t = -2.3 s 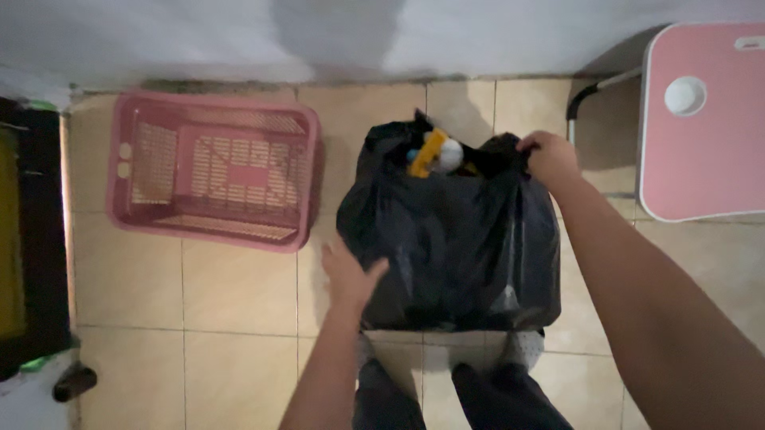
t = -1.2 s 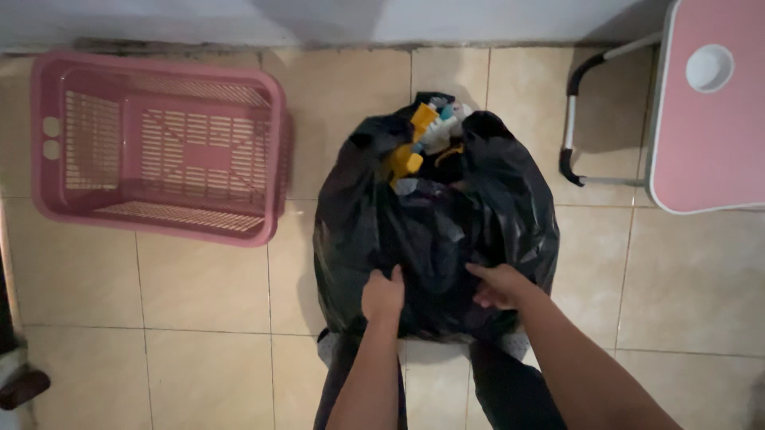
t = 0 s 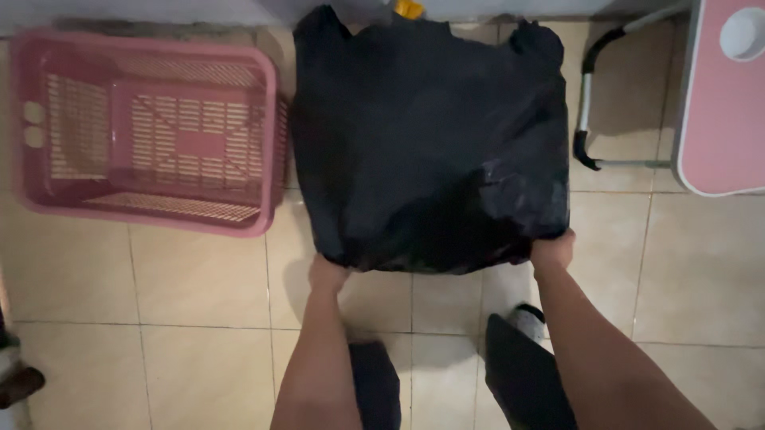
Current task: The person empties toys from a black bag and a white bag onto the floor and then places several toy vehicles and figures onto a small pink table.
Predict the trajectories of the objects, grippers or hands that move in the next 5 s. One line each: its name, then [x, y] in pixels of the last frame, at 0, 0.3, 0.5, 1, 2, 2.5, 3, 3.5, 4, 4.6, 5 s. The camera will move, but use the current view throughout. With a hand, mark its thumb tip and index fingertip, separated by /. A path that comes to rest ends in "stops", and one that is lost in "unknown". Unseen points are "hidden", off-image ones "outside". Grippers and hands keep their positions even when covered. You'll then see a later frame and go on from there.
black plastic bag: [430, 149] [427, 152] [433, 142] [458, 117] [441, 148] [475, 157] [488, 173] [441, 174] [441, 177] [474, 189] [450, 204]
heap of assorted plastic toys: hidden hidden hidden hidden hidden hidden hidden [418, 19] [376, 60] [388, 52] [399, 52]
white plastic bag of toys: hidden hidden hidden hidden hidden hidden hidden hidden [410, 52] [420, 53] [432, 62]
yellow toy crane: [409, 10] [399, 17] [394, 22] hidden hidden hidden hidden [342, 42] [334, 98] [301, 106] [301, 106]
left hand: [349, 265]/[324, 258] [347, 269]/[340, 270] [351, 253]/[345, 256] [317, 172]/[324, 175] [304, 189]/[316, 185] [287, 166]/[301, 149] [309, 150]/[316, 134] [305, 186]/[298, 168] [346, 254]/[342, 240] [427, 226]/[426, 189] [378, 224]/[365, 185]
right hand: [541, 239]/[564, 228] [550, 230]/[557, 220] [560, 193]/[564, 188] [636, 83]/[642, 74] [562, 147]/[566, 164] [680, 84]/[665, 87] [706, 71]/[677, 74] [609, 123]/[595, 123] [567, 104]/[575, 133] [622, 119]/[602, 130] [603, 154]/[582, 163]

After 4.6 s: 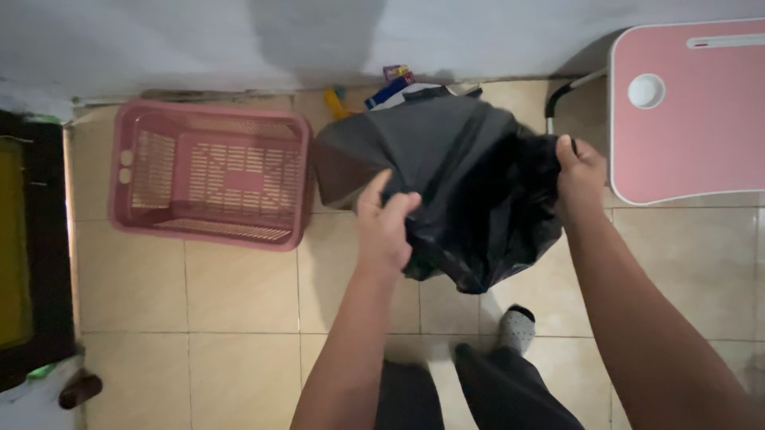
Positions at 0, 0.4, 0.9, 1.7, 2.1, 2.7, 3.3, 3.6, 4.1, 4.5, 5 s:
black plastic bag: [452, 185] [435, 201] [435, 190] [434, 202] [443, 178] [448, 183] [434, 202] [434, 206] [438, 204] [457, 184] [446, 165]
heap of assorted plastic toys: [388, 93] [403, 93] [364, 87] [387, 118] [387, 113] [398, 113] stops
white plastic bag of toys: [412, 94] [425, 101] [403, 84] [409, 113] [411, 105] [422, 105] [416, 108] stops
left hand: [413, 199]/[413, 174] [378, 206]/[369, 179] [314, 234]/[305, 199] [346, 233]/[324, 217] [370, 174]/[371, 173] [343, 198]/[330, 196] [375, 251]/[370, 245] [364, 258]/[358, 253] [352, 255]/[346, 247] [326, 172]/[320, 173] [274, 115]/[284, 127]
right hand: [561, 138]/[550, 148] [553, 166]/[539, 175] [606, 119]/[594, 146] [569, 166]/[542, 155] [572, 103]/[547, 97] [586, 112]/[577, 108] [532, 190]/[536, 187] [539, 201]/[543, 198] [539, 209]/[543, 202] [606, 120]/[603, 113] [642, 22]/[638, 19]

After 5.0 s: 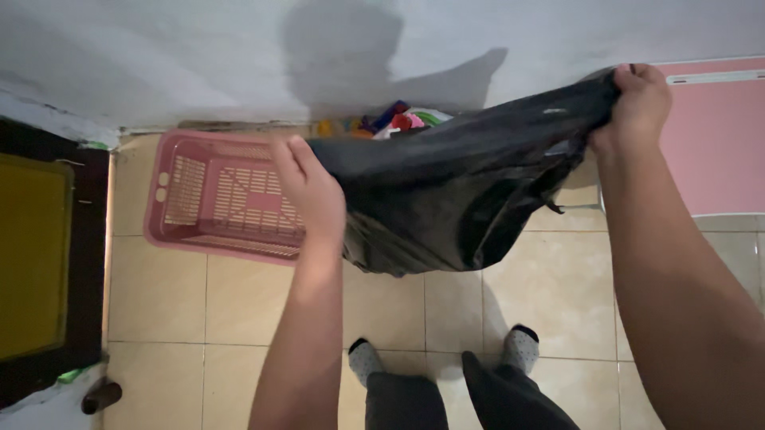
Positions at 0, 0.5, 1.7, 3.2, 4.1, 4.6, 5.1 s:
black plastic bag: [448, 185] [429, 209] [389, 239] [259, 247] [259, 303] [245, 339] [256, 340]
heap of assorted plastic toys: [388, 125] [388, 125] [388, 125] [292, 164] [293, 181] [296, 198] [292, 200]
white cat robot toy: hidden hidden hidden [307, 214] [307, 214] [341, 205] [347, 216]
left hand: [296, 136]/[304, 147] [298, 204]/[307, 217] [313, 251]/[316, 244] [112, 263]/[112, 262] [245, 229]/[184, 224] [185, 285]/[175, 288] [184, 280]/[152, 300]
right hand: [627, 61]/[623, 58] [551, 115]/[554, 118] [463, 222]/[469, 214] [343, 212]/[336, 184] [308, 240]/[298, 228] [326, 226]/[333, 208] [276, 235]/[265, 216]

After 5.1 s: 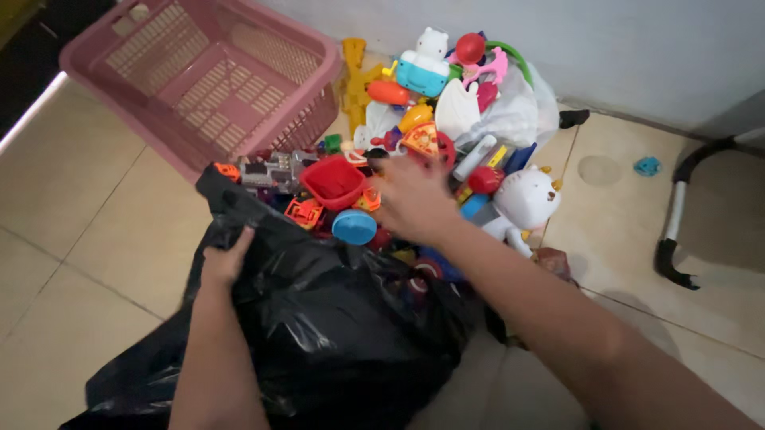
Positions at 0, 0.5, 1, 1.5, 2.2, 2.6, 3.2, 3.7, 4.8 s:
black plastic bag: [305, 328] [340, 311] [342, 330] [326, 337] [333, 324] [351, 298] [372, 238] [385, 217] [414, 178]
heap of assorted plastic toys: [412, 173] [447, 151] [463, 157] [473, 152] [492, 140] stops
black toy boat: hidden hidden hidden hidden [374, 194] [455, 268] stops
left hand: [251, 230]/[211, 242] [284, 217]/[283, 228] [289, 220]/[289, 208] [222, 246]/[234, 245] [169, 264]/[192, 258] [163, 133]/[194, 111] outside outside [294, 228]/[265, 198]
right hand: [381, 210]/[375, 182] [401, 228]/[385, 174] [429, 196]/[423, 152] [349, 218]/[331, 210] [442, 155]/[446, 135] [405, 206]/[408, 174] [412, 177]/[393, 180] [429, 121]/[403, 123] [531, 15]/[498, 4]

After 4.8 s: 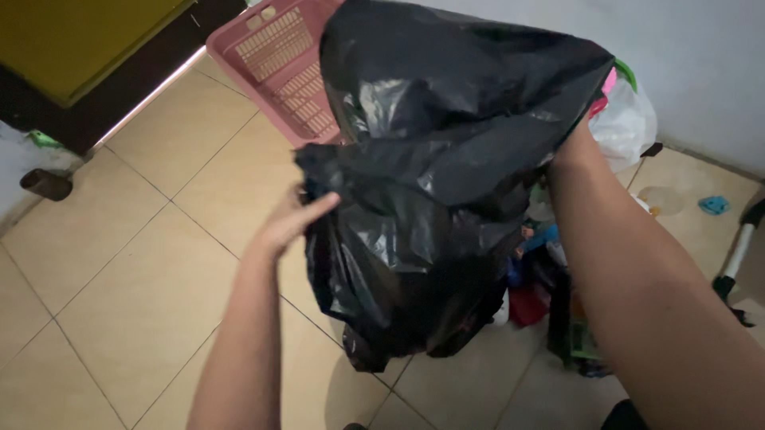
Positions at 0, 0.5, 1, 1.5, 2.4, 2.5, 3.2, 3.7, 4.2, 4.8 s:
black plastic bag: [436, 173] [416, 157] [372, 151] [261, 220] [287, 228] [290, 229] [319, 155] [353, 113] [262, 149] [237, 233]
heap of assorted plastic toys: [544, 251] [544, 251] [544, 251] [544, 251] [544, 251] [544, 251] [505, 214] [498, 221] [478, 204] [478, 204]
left hand: [332, 200]/[313, 177] [232, 44]/[232, 31] [118, 85]/[112, 64] [146, 199]/[156, 188] [271, 234]/[288, 225] [273, 230]/[290, 221] [285, 117]/[308, 105] [271, 59]/[291, 41] [228, 150]/[231, 148] [214, 254]/[151, 268]
right hand: [548, 51]/[521, 41] [567, 66]/[541, 55] [562, 50]/[536, 39] [378, 119]/[373, 101] [369, 302]/[351, 283] [368, 301]/[352, 281] [393, 224]/[389, 208] [428, 135]/[399, 150] [436, 124]/[408, 144] [320, 255]/[319, 243]

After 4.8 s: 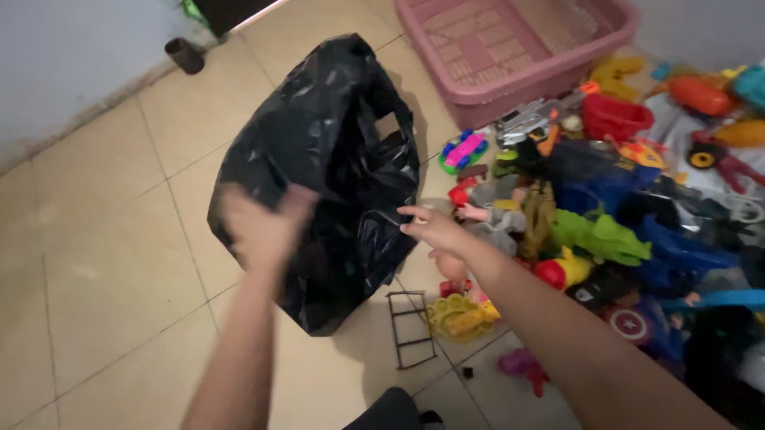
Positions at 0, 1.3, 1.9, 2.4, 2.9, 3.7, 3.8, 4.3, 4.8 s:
black plastic bag: [320, 179] [353, 237] [433, 247] [433, 262] [488, 254] [318, 162] [317, 164] [286, 182] [320, 192]
left hand: [300, 201]/[229, 196] [225, 225]/[225, 214] [307, 299]/[335, 288] [247, 184]/[263, 179] [313, 248]/[324, 228] [182, 212]/[182, 197] [215, 213]/[207, 209] [301, 249]/[310, 236] [306, 251]/[298, 230]
right hand: [405, 230]/[403, 214] [447, 109]/[434, 103] [590, 121]/[576, 117] [570, 211]/[567, 189] [665, 132]/[664, 124] [466, 82]/[469, 51] [457, 134]/[464, 108] [394, 233]/[389, 215] [420, 250]/[419, 234]

